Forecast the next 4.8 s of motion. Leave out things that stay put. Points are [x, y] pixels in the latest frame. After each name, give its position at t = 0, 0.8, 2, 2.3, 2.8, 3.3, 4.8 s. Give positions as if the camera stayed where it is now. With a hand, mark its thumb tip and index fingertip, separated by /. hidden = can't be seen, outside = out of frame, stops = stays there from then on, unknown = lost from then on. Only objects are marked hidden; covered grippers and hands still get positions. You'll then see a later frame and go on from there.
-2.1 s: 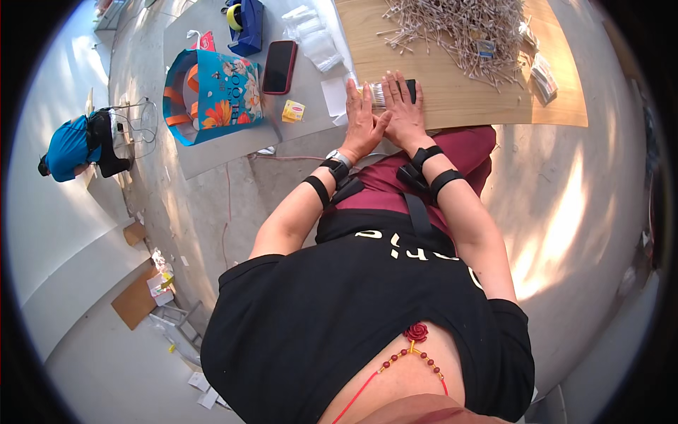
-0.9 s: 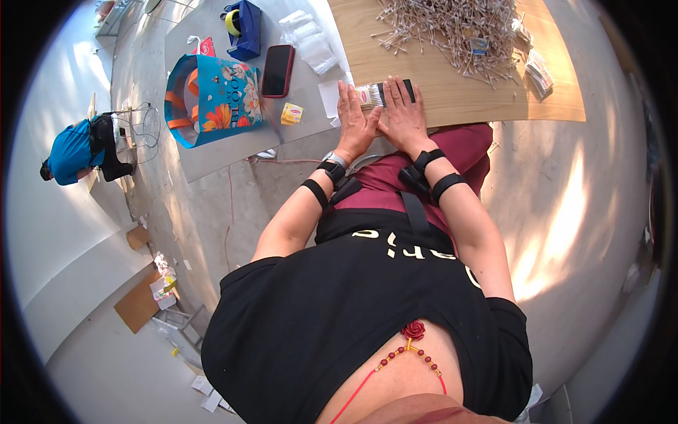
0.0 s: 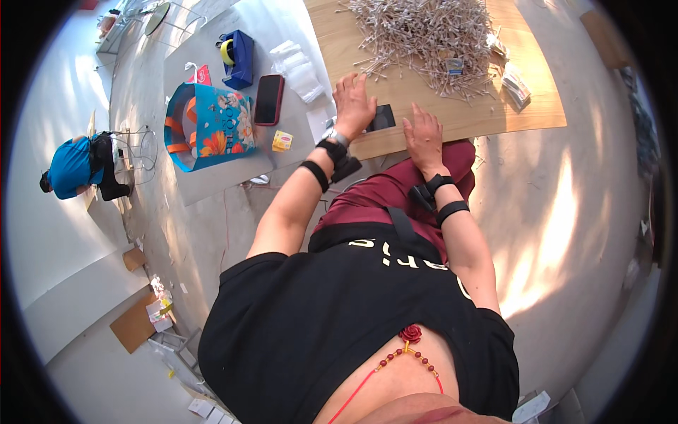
row of cotton swabs: hidden [433, 102] [419, 109] stops
left hand: [375, 100]/[364, 76] [409, 105]/[406, 102] [400, 103]/[398, 100] [396, 107]/[395, 105] [408, 116]/[406, 112] [406, 121]/[404, 117] [397, 96]/[396, 91]
right hand: [404, 122]/[415, 103] [429, 120]/[436, 105] [420, 104]/[427, 104] [424, 100]/[430, 103] [449, 102]/[451, 103] [417, 118]/[419, 114] [411, 99]/[411, 95]

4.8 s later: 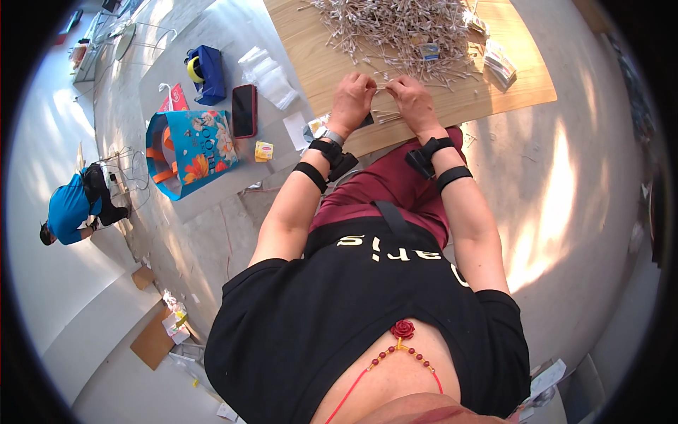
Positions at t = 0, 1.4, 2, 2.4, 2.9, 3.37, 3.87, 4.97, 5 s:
left hand: [373, 90]/[371, 85] [381, 105]/[379, 103] [374, 92]/[370, 89] [370, 90]/[368, 88] [373, 91]/[371, 88] [374, 95]/[372, 93] [376, 83]/[374, 79] [380, 106]/[378, 103] [380, 106]/[378, 102]
right hand: [388, 92]/[388, 87] [400, 90]/[402, 86] [396, 90]/[395, 88] [393, 96]/[396, 91] [405, 78]/[406, 76] [413, 82]/[415, 81] [398, 97]/[396, 94] [404, 93]/[406, 89] [402, 94]/[405, 90]

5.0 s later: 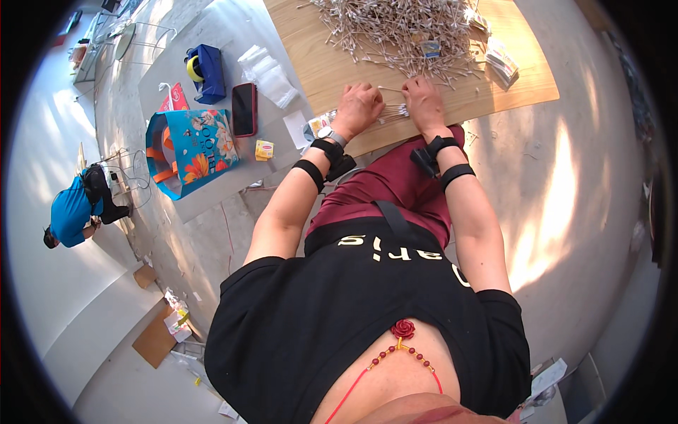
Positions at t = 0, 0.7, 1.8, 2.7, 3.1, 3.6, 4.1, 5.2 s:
left hand: [380, 104]/[378, 100] [372, 67]/[370, 64] [363, 81]/[361, 79] [377, 94]/[382, 91] [378, 101]/[384, 96] [376, 106]/[379, 98] [375, 110]/[376, 100] [406, 132]/[397, 93]
right hand: [402, 92]/[405, 88] [401, 89]/[404, 85] [395, 74]/[397, 71] [420, 76]/[421, 72] [422, 78]/[423, 75] [431, 63]/[435, 62] [403, 76]/[404, 74] [421, 108]/[421, 104]

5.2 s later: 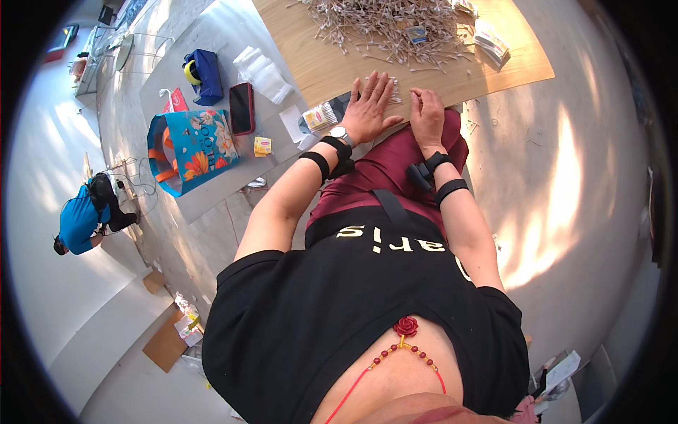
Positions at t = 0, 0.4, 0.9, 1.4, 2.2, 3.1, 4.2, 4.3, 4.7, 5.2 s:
left hand: [401, 120]/[390, 82] [395, 109]/[383, 72] [392, 106]/[378, 74] [392, 100]/[369, 66] [377, 89]/[376, 88] [380, 87]/[378, 85] [387, 60]/[383, 57] [392, 60]/[386, 58] [384, 52]/[378, 51] [375, 74]/[374, 72]
right hand: [414, 94]/[414, 91] [413, 96]/[413, 91] [413, 95]/[412, 91] [413, 95]/[413, 91] [398, 101]/[397, 93] [395, 99]/[395, 92] [403, 95]/[406, 87] stops

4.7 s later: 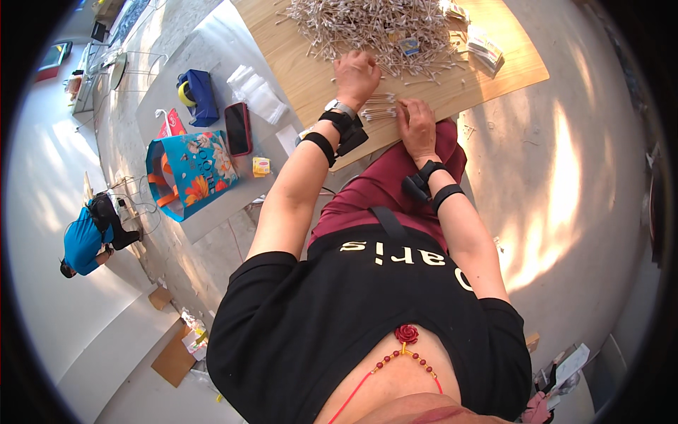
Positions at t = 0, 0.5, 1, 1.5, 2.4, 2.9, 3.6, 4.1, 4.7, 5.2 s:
left hand: [376, 66]/[371, 64] [369, 88]/[367, 87] [383, 114]/[378, 94] [384, 122]/[357, 89] [380, 121]/[354, 92] [380, 120]/[354, 92] [378, 117]/[355, 91] [392, 130]/[397, 117] outside outside
right hand: [398, 108]/[400, 101] [401, 107]/[403, 100] [404, 106]/[405, 99] [399, 111]/[406, 95] [379, 116]/[395, 86] [379, 115]/[394, 86] unknown

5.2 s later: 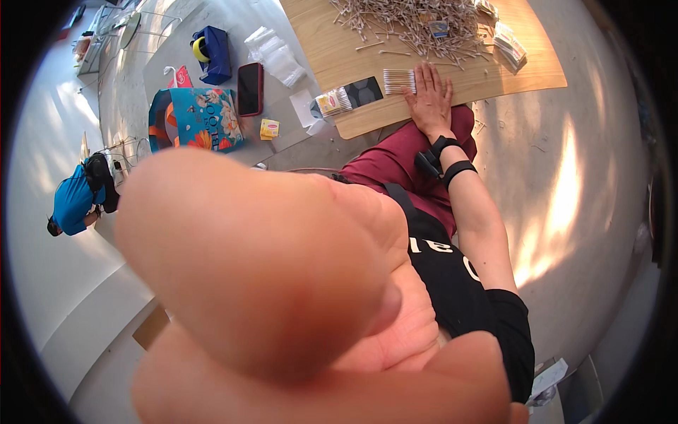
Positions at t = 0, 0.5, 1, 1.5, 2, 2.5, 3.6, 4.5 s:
left hand: [393, 420]/outside [388, 242]/[419, 257] [410, 99]/[395, 64] [417, 101]/[400, 66] unknown
right hand: [404, 89]/[418, 66] [417, 87]/[427, 68] [427, 84]/[434, 67] [432, 101]/[429, 87] [427, 102]/[422, 92] [426, 100]/[420, 89] [423, 96]/[420, 81] [427, 90]/[426, 76]

